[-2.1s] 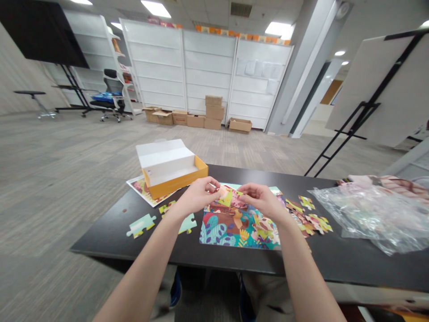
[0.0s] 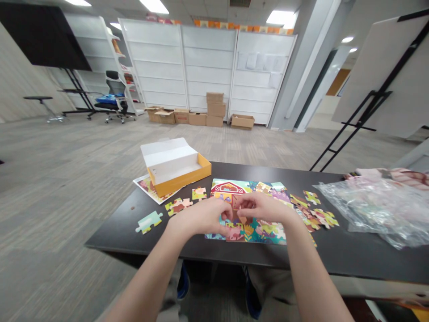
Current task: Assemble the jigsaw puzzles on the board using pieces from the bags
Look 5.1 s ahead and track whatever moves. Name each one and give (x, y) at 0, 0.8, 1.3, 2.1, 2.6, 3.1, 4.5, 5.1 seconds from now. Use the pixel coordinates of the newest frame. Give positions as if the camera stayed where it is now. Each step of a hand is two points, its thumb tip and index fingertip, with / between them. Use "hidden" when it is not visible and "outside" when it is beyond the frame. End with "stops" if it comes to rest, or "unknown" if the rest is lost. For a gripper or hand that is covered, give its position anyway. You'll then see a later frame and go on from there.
brown puzzle piece with lime stripe: hidden hidden (313, 196) (297, 198) (261, 207) (243, 221) (246, 233) (246, 233)
left hand: (230, 235)/(231, 223) (229, 239)/(233, 226) (227, 239)/(232, 224) (229, 241)/(233, 225) (230, 242)/(233, 225) (231, 243)/(232, 226) (240, 241)/(241, 226) (239, 241)/(242, 227)
right hand: (237, 215)/(237, 215) (321, 203)/(317, 206) (311, 208)/(309, 207) (300, 201)/(300, 195) (265, 203)/(266, 203) (247, 225)/(242, 215) (271, 228)/(266, 218) (274, 220)/(273, 214)

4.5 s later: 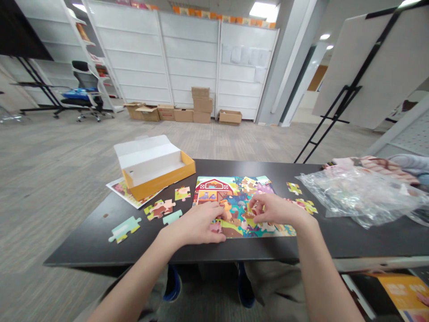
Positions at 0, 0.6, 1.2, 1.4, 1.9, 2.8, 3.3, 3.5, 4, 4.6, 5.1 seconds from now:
brown and cream puzzle piece: hidden (259, 207) (268, 191) (283, 188) (297, 187) (284, 190) stops
pink, red and green puzzle piece: hidden hidden hidden hidden hidden (304, 208) (331, 221) (329, 224) hidden hidden (327, 226)
lime and reddish-brown puzzle piece: hidden hidden hidden hidden hidden hidden hidden (289, 208) (290, 204) (292, 203) (309, 200)
right hand: (256, 222)/(251, 212) (259, 214)/(258, 208) (267, 186)/(266, 185) (285, 180)/(282, 179) (305, 181)/(302, 183) (294, 207)/(296, 201) (314, 211)/(320, 214) (317, 214)/(319, 215) (289, 216)/(283, 206) (290, 219)/(286, 204) (303, 197)/(303, 195)

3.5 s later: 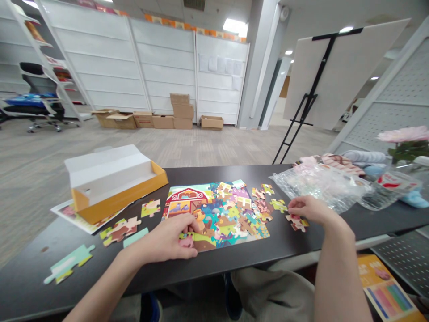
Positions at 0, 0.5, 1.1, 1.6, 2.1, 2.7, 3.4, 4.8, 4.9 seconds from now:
lime and reddish-brown puzzle piece: (264, 209) (264, 206) (266, 205) (279, 199) hidden hidden hidden (278, 208) (278, 208)
brown corner puzzle piece with pink pig: hidden hidden hidden (261, 208) (261, 208) (263, 206) (264, 204) (184, 220) (180, 220)
left hand: (193, 251)/(196, 235) (193, 251)/(196, 234) (193, 251)/(197, 234) (193, 251)/(196, 235) (195, 251)/(195, 236) (194, 251)/(196, 236) (194, 251)/(196, 235) (172, 222)/(176, 217) (168, 223)/(174, 217)
right hand: (288, 212)/(290, 213) (263, 218)/(257, 208) (265, 221)/(261, 206) (274, 198)/(274, 196) (271, 201)/(272, 194) (258, 201)/(263, 197) (266, 212)/(266, 206) (185, 227)/(195, 232) (185, 225)/(195, 231)

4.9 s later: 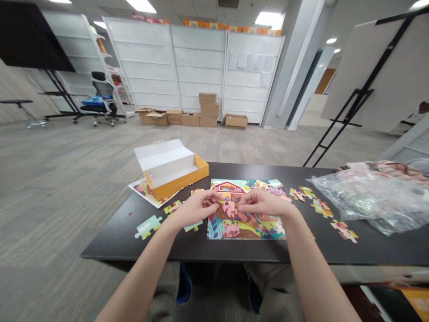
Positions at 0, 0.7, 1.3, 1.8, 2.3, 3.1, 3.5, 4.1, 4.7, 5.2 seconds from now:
yellow-green puzzle piece with pale animal: (197, 191) (197, 191) (197, 191) (197, 191) (197, 191) (197, 191) (200, 194) (216, 208) (216, 213) (217, 214)
brown corner puzzle piece with pink pig: (228, 207) (217, 228) stops
left hand: (220, 208)/(223, 204) (215, 222)/(212, 219) (220, 226)/(208, 223) (219, 226)/(208, 224) (190, 194)/(182, 201) (192, 199)/(194, 191) (199, 200)/(198, 190) (210, 214)/(210, 203) (207, 220)/(213, 215) (209, 220)/(214, 216)
right hand: (238, 212)/(243, 219) (245, 235)/(245, 222) (246, 235)/(247, 223) (246, 236)/(247, 224) (250, 217)/(254, 209) (265, 191)/(268, 195) (260, 196)/(263, 198) (252, 207)/(255, 208) (249, 214)/(254, 216) (248, 215)/(253, 215)

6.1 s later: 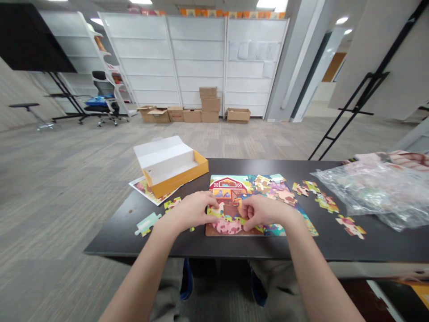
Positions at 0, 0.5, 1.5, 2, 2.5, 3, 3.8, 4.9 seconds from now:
left hand: (221, 220)/(220, 213) (219, 220)/(220, 213) (217, 218)/(219, 212) (220, 219)/(219, 214) (215, 244)/(220, 211) (214, 238)/(223, 207) (214, 237)/(221, 207) (227, 201)/(216, 208)
right hand: (246, 230)/(247, 221) (239, 235)/(237, 219) (239, 239)/(232, 221) (239, 241)/(233, 223) (240, 241)/(234, 222) (240, 239)/(233, 220) (293, 208)/(301, 206) (287, 197)/(284, 194)

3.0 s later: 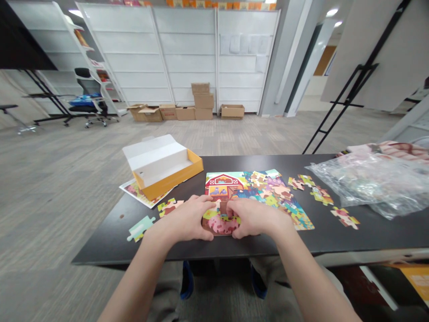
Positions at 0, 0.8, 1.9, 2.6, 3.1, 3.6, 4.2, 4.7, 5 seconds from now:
teal patterned puzzle piece: hidden hidden (283, 191) (242, 194) (247, 197) (239, 192) (231, 192) stops
left hand: (210, 239)/(219, 206) (211, 238)/(217, 206) (223, 200)/(212, 207) (233, 201)/(237, 195) (248, 209)/(249, 198) (238, 201)/(241, 191) (231, 199)/(231, 191) stops
right hand: (237, 237)/(230, 218) (289, 203)/(297, 201) (283, 193)/(280, 189) (249, 196)/(248, 191) (252, 197)/(251, 193) (315, 189)/(321, 187) (315, 198)/(319, 191) (319, 198)/(316, 189) (319, 198)/(318, 188)

